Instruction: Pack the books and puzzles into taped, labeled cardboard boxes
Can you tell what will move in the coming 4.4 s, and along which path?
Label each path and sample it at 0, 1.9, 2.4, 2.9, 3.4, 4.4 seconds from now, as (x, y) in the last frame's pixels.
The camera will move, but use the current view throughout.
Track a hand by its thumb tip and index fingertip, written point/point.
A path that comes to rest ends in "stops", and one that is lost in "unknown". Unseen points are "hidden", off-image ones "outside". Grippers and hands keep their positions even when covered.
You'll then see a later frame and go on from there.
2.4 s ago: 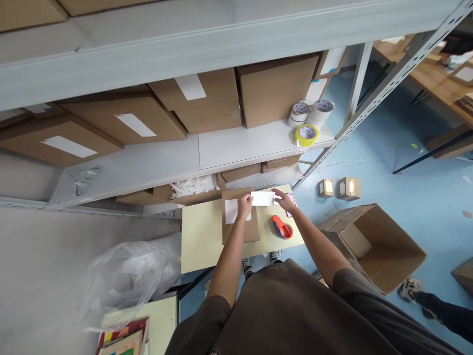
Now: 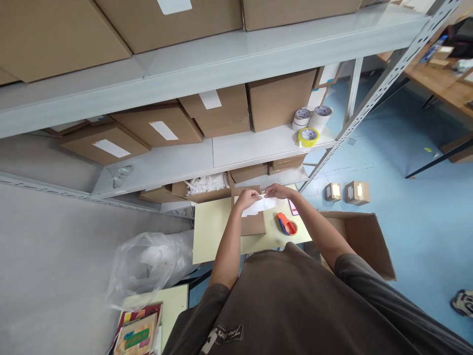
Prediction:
strip of white labels: (266, 203) (277, 198) stops
white shipping label: hidden (232, 209) (217, 209) (224, 208) (231, 205) (248, 205)
right hand: (264, 198)/(268, 198) (244, 208)/(247, 209) (232, 217)/(235, 216) (237, 217)/(239, 218) (242, 215)/(244, 217) (271, 203)/(272, 206)

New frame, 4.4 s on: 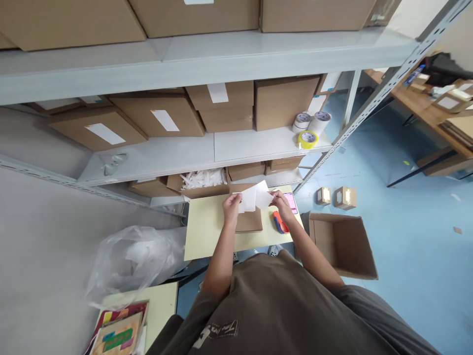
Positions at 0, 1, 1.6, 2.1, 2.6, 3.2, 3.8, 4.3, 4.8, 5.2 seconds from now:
small taped cardboard box: (246, 209) (246, 209) (246, 209) (246, 209) (246, 209) (246, 209) (246, 209) (246, 209) (246, 209) (224, 208)
white shipping label: (249, 199) (149, 218) (219, 197) (251, 210) (255, 214) (253, 215) (255, 216) (255, 217) (253, 219) hidden
white label backing paper: (264, 198) (191, 183) hidden hidden hidden hidden hidden hidden hidden hidden
left hand: (240, 194)/(240, 196) (151, 224)/(157, 224) (222, 214)/(223, 211) (248, 216)/(247, 221) (250, 220)/(250, 224) (249, 223)/(249, 225) (250, 223)/(247, 224) (254, 222)/(253, 210) (249, 224)/(249, 211) (213, 222)/(210, 214)
right hand: (272, 198)/(273, 201) (186, 182)/(191, 179) (217, 207)/(222, 210) (253, 216)/(253, 218) (258, 223)/(261, 215) (258, 225)/(261, 216) (259, 226)/(265, 218) (259, 226)/(260, 217) (254, 218)/(258, 213) (225, 228)/(227, 219)

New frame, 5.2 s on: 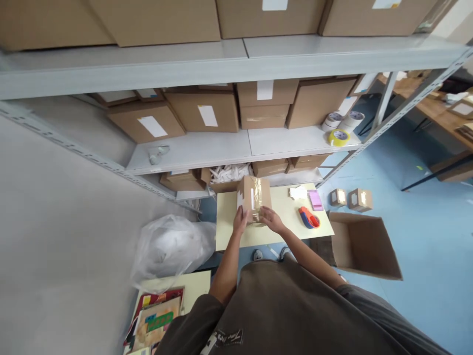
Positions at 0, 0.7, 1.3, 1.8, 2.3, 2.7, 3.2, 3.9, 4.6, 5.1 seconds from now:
small taped cardboard box: (253, 199) (251, 198) (337, 205) (377, 238) (342, 250) (342, 250) (342, 250) (342, 250) (342, 250) hidden
orange and blue tape dispenser: (309, 218) (309, 218) (309, 218) (309, 218) (309, 218) (309, 218) (309, 218) (309, 214) (309, 207) (316, 196)
left hand: (249, 211)/(242, 204) (247, 217)/(235, 207) (339, 214)/(335, 197) (400, 237)/(402, 225) (400, 226)/(407, 212) (374, 211)/(374, 199) (298, 192)/(292, 182) (292, 210)/(289, 204) (296, 213)/(295, 209) (306, 186)/(302, 190)

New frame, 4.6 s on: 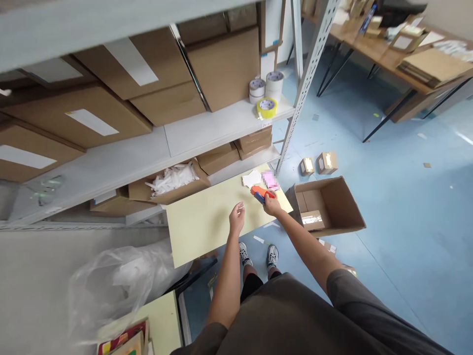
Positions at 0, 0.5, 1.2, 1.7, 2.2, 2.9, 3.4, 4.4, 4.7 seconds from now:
orange and blue tape dispenser: (262, 194) (237, 192) (221, 177) (223, 159) (221, 131) (226, 124) stops
wooden puzzle with green pieces: (129, 349) (129, 349) (129, 349) (129, 349) (129, 349) (129, 349) (129, 349) (129, 349) outside
left hand: (243, 207)/(244, 203) (213, 187)/(220, 189) (193, 170)/(200, 171) (188, 155)/(194, 153) (189, 162)/(165, 155) (186, 196)/(185, 189) (174, 252)/(169, 245) outside outside
right hand: (265, 204)/(264, 198) (233, 204)/(237, 193) (215, 186)/(225, 181) (222, 163)/(230, 162) (226, 134)/(223, 130) (214, 167)/(209, 161) (186, 221)/(181, 220) outside unknown

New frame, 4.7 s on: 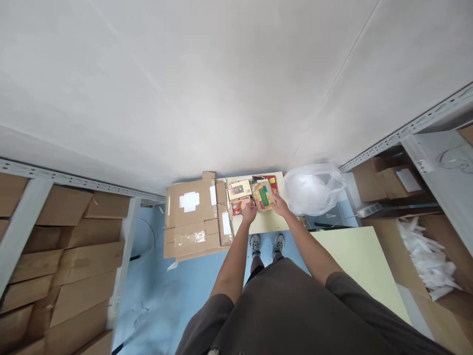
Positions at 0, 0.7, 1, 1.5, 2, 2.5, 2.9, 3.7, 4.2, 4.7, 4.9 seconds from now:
red book: (269, 183) (269, 183) (271, 190) (269, 191) (272, 183) (312, 195) (434, 303) outside outside outside outside
green, white and yellow book: (258, 179) (258, 179) (258, 183) (254, 185) (250, 185) stops
left hand: (256, 205)/(256, 201) (257, 202)/(255, 201) (256, 204)/(257, 201) (249, 204)/(244, 193) (258, 199)/(259, 189) (284, 213)/(289, 190) (385, 295)/(390, 269) (452, 324)/(459, 304) outside outside outside

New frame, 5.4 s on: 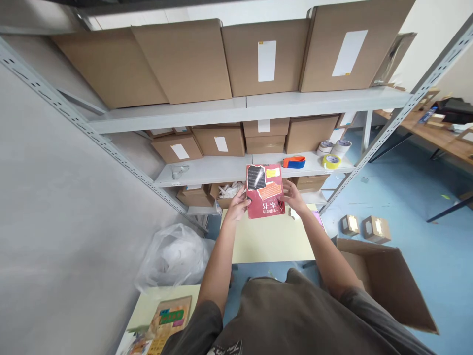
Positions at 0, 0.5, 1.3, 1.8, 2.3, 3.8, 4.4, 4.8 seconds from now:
orange and blue tape dispenser: (293, 162) (293, 162) (293, 162) (293, 162) (293, 162) (294, 166) (307, 232) (310, 233)
red book: (265, 190) (259, 193) (255, 225) (241, 219) (231, 217) stops
left hand: (251, 201)/(246, 183) (244, 207)/(243, 189) (245, 230)/(242, 227) (228, 223)/(228, 223) (220, 215)/(218, 212) (272, 194)/(264, 187) (266, 218)/(263, 211) (268, 235)/(266, 228)
right hand: (278, 197)/(281, 180) (276, 204)/(274, 191) (269, 223)/(269, 224) (255, 218)/(252, 219) (249, 210)/(249, 209) (295, 173)/(294, 166) (306, 237)/(305, 231) (309, 240)/(310, 236)

